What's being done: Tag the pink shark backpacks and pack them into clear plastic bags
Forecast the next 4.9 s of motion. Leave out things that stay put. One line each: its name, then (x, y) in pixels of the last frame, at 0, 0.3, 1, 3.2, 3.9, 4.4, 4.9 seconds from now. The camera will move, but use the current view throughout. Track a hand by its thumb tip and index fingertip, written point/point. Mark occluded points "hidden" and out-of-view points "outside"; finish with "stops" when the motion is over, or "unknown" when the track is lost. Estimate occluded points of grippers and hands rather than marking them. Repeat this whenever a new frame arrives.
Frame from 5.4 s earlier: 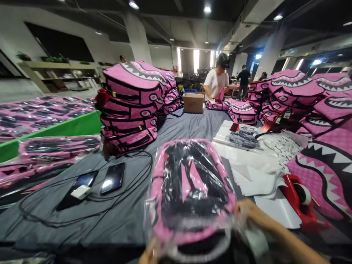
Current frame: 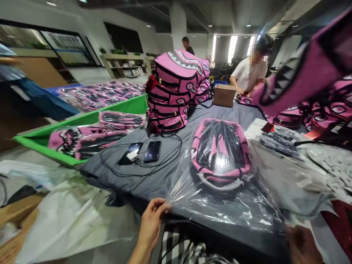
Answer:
clear plastic bag: (223, 176) (221, 177) (222, 178) (214, 178) (219, 174) (218, 169) (216, 167)
left hand: (167, 204)/(164, 205) (158, 199)/(157, 198) (182, 187)/(178, 194) (166, 196)/(168, 191) (166, 201)/(173, 199) (169, 181)/(170, 185) (217, 192)/(213, 185)
right hand: (287, 230)/(289, 234) (288, 223)/(291, 219) (269, 202)/(274, 216) (277, 202)/(272, 202) unknown

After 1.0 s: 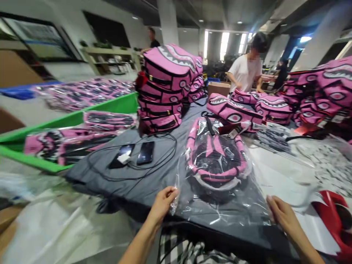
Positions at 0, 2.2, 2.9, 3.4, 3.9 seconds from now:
clear plastic bag: (219, 176) (211, 176) (216, 172) (215, 167) (212, 166)
left hand: (179, 189)/(175, 195) (163, 199)/(165, 193) (163, 205)/(170, 201) (166, 184)/(166, 187) (215, 190)/(211, 184)
right hand: (265, 196)/(269, 209) (272, 195)/(267, 195) unknown

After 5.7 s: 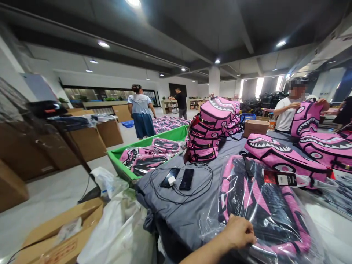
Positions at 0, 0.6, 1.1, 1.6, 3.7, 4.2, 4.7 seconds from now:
pink shark backpack: (261, 205) (261, 204) (262, 201) (260, 195) (262, 208) (262, 207) (257, 202)
clear plastic bag: (260, 216) (259, 217) (254, 216) (251, 211) (262, 217) stops
left hand: (255, 242)/(252, 241) (254, 240)/(251, 240) (252, 235)/(248, 239) (253, 235)/(248, 241) (234, 229)/(230, 225) (233, 227)/(229, 227) (232, 224)/(229, 225)

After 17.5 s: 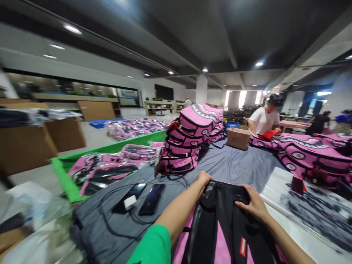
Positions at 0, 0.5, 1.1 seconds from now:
pink shark backpack: (225, 231) (234, 238) outside
left hand: (217, 168)/(214, 173) (221, 206)/(221, 195) (225, 210)/(223, 202)
right hand: (236, 200)/(238, 186) (240, 212)/(243, 201) (235, 213)/(239, 202)

